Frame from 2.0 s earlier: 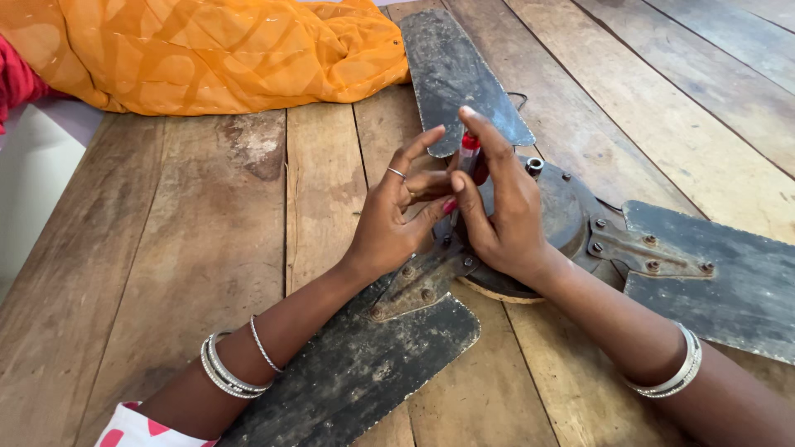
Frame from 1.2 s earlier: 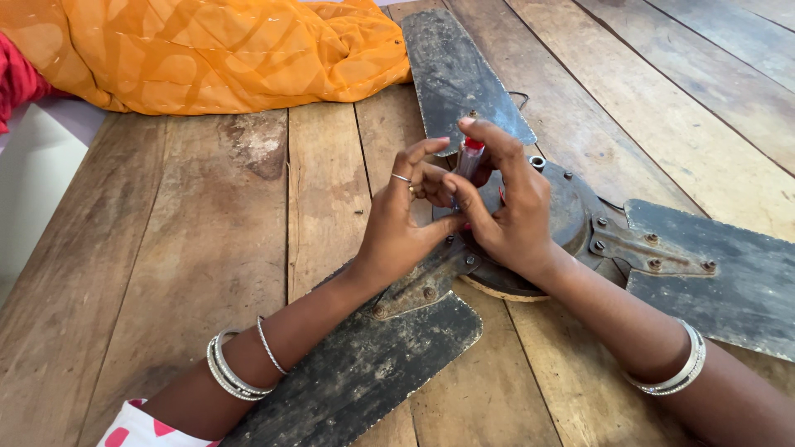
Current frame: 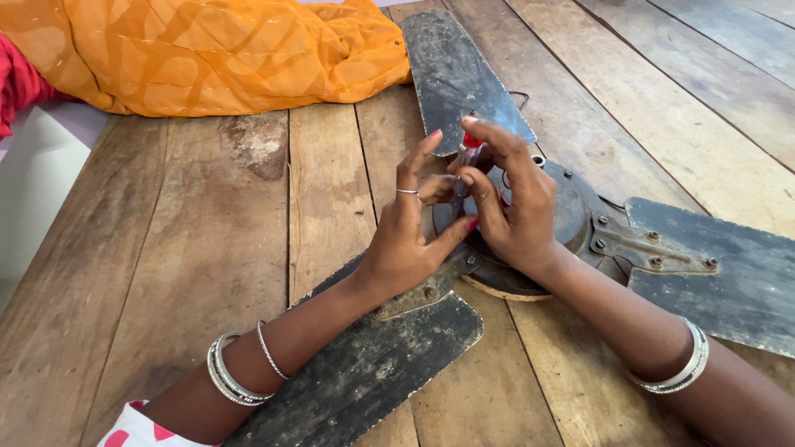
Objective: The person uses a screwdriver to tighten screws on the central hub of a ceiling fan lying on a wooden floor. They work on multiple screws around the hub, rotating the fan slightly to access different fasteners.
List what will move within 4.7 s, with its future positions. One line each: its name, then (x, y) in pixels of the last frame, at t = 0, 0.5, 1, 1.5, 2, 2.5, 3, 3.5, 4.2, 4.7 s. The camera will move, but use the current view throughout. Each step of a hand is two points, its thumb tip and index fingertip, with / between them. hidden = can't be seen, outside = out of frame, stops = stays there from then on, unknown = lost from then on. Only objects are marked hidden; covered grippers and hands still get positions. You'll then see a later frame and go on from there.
clear screwdriver with red cap: (463, 174) (461, 185) (462, 179) (465, 180) (460, 185) (470, 199) (479, 208) (489, 215) (485, 208) (479, 210)
left hand: (468, 219)/(429, 133) (458, 210)/(424, 131) (462, 218)/(415, 127) (472, 223)/(422, 127) (459, 214)/(438, 127) (471, 230)/(449, 142) (477, 233)/(452, 142) (482, 238)/(462, 149) (477, 234)/(459, 153) (483, 236)/(466, 157)
right hand: (463, 167)/(472, 123) (461, 174)/(469, 134) (449, 178)/(470, 132) (452, 178)/(471, 133) (457, 175)/(463, 132) (464, 192)/(475, 149) (476, 202)/(481, 163) (487, 219)/(494, 174) (481, 197)/(485, 161) (479, 200)/(483, 160)

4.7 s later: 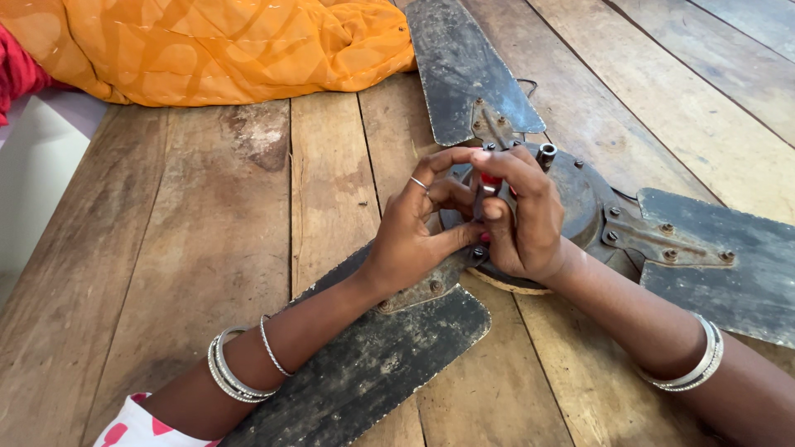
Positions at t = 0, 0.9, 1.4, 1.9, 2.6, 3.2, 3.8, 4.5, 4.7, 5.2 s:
clear screwdriver with red cap: (486, 206) (487, 200) (463, 193) (472, 203) (475, 206) (478, 206) (481, 216) (489, 196) (485, 195) (498, 190)
left hand: (489, 233)/(473, 151) (481, 225)/(469, 144) (477, 219)/(452, 148) (482, 229)/(460, 150) (482, 231)/(467, 155) (483, 232)/(468, 156) (488, 233)/(473, 156) (487, 221)/(473, 142) (484, 229)/(467, 148) (488, 224)/(474, 147)
right hand: (486, 196)/(491, 154) (473, 194)/(491, 150) (457, 195)/(460, 139) (464, 209)/(472, 154) (470, 207)/(480, 167) (474, 208)/(487, 168) (477, 217)/(486, 185) (490, 191)/(495, 151) (482, 189)/(494, 152) (487, 180)/(505, 141)

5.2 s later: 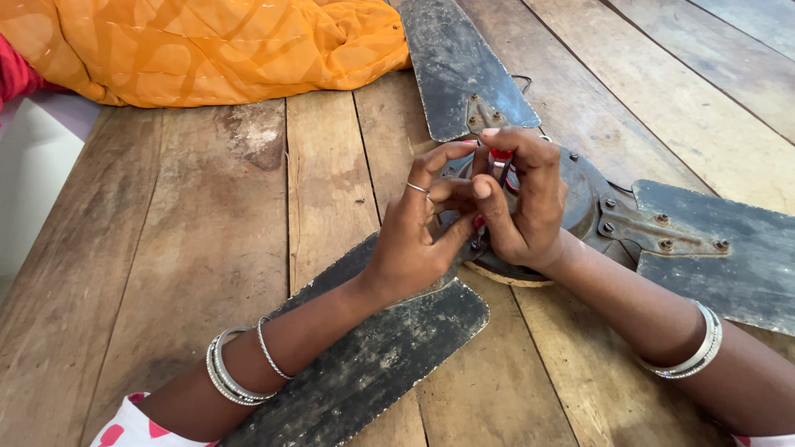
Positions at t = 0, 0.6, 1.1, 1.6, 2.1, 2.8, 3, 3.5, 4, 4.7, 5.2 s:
clear screwdriver with red cap: (492, 185) (503, 182) (492, 189) (494, 187) (486, 184) (487, 190) (485, 192) (490, 191) (474, 192) (489, 192) (483, 188)
right hand: (481, 176)/(498, 136) (502, 166)/(508, 137) (507, 175)/(496, 136) (494, 174)/(494, 142) (488, 168)/(479, 133) (494, 161)/(483, 138) (489, 158)/(480, 136) (482, 177)/(490, 142) (461, 199)/(465, 151) (481, 183)/(493, 140) (501, 172)/(483, 136)

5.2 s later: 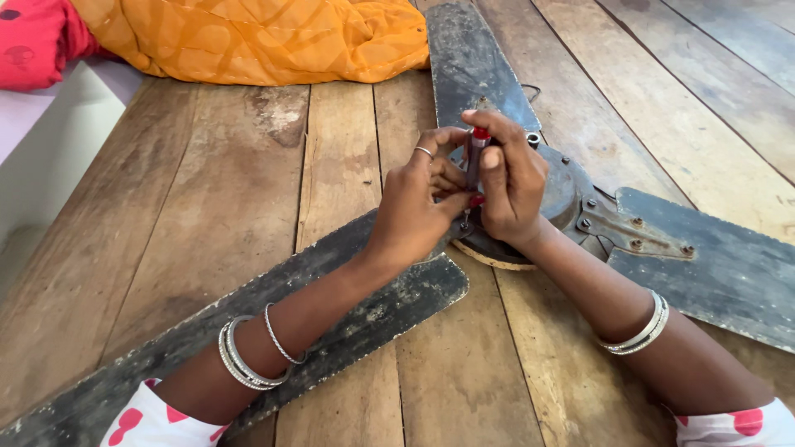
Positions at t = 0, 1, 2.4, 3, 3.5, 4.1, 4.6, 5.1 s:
clear screwdriver with red cap: (475, 164) (478, 184) (494, 172) (491, 179) (487, 171) (496, 174) stops
left hand: (470, 194)/(462, 138) (493, 191)/(479, 151) (485, 175)/(477, 118) (497, 181)/(474, 127) (500, 179)/(476, 123) (507, 182)/(482, 137) (504, 177)/(485, 128) (505, 179)/(484, 129)
right hand: (490, 148)/(477, 117) (486, 158)/(464, 150) (514, 148)/(493, 139) (500, 151)/(487, 139) (508, 153)/(492, 145) (504, 154)/(494, 151) (499, 152)/(490, 143) (504, 150)/(502, 146)

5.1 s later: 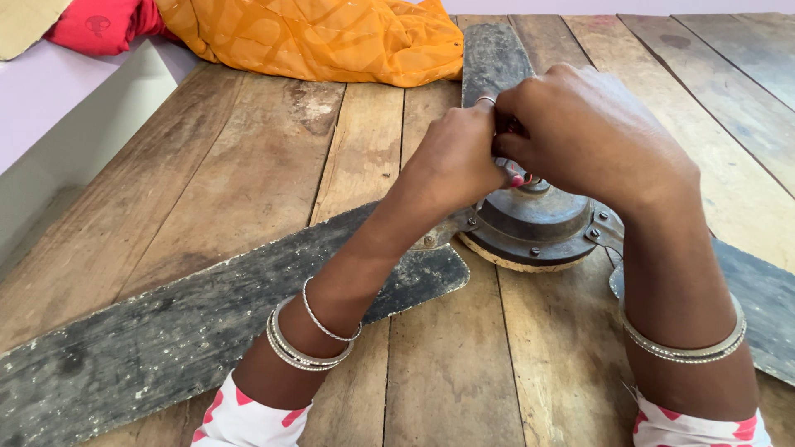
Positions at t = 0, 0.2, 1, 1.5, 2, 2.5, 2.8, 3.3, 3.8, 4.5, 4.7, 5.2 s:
clear screwdriver with red cap: (501, 168) (494, 163) (508, 165) (583, 174) (570, 184) (575, 185) (572, 185) (572, 184) (573, 176) (570, 178) stops
left hand: (511, 175)/(496, 124) (509, 172)/(493, 122) (515, 166)/(508, 108) (594, 185)/(578, 141) (577, 183)/(570, 129) (578, 180)/(588, 102) (574, 171)/(577, 106) (584, 178)/(575, 115) (566, 149)/(577, 98) (579, 156)/(594, 122) (579, 167)/(587, 119) (584, 170)/(583, 116)
right hand: (508, 139)/(508, 136) (509, 139)/(496, 130) (513, 147)/(521, 145) (605, 151)/(586, 136) (593, 165)/(568, 148) (595, 157)/(571, 145) (604, 148)/(586, 132) (605, 138)/(595, 137) (599, 145)/(577, 136) (601, 140)/(596, 122) (608, 131)/(581, 128) (612, 139)/(586, 131)

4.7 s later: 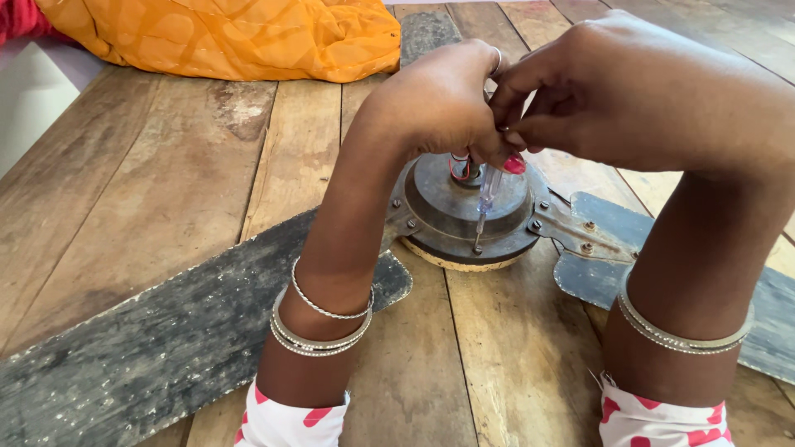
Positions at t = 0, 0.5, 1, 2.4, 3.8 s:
left hand: (502, 165)/(508, 113) (507, 168)/(504, 111) (495, 161)/(498, 111) (501, 157)/(498, 111) (524, 167)/(514, 108)
right hand: (524, 127)/(499, 124) (529, 136)/(504, 128) (509, 138)/(480, 121) (531, 131)/(517, 118) (541, 132)/(530, 119)

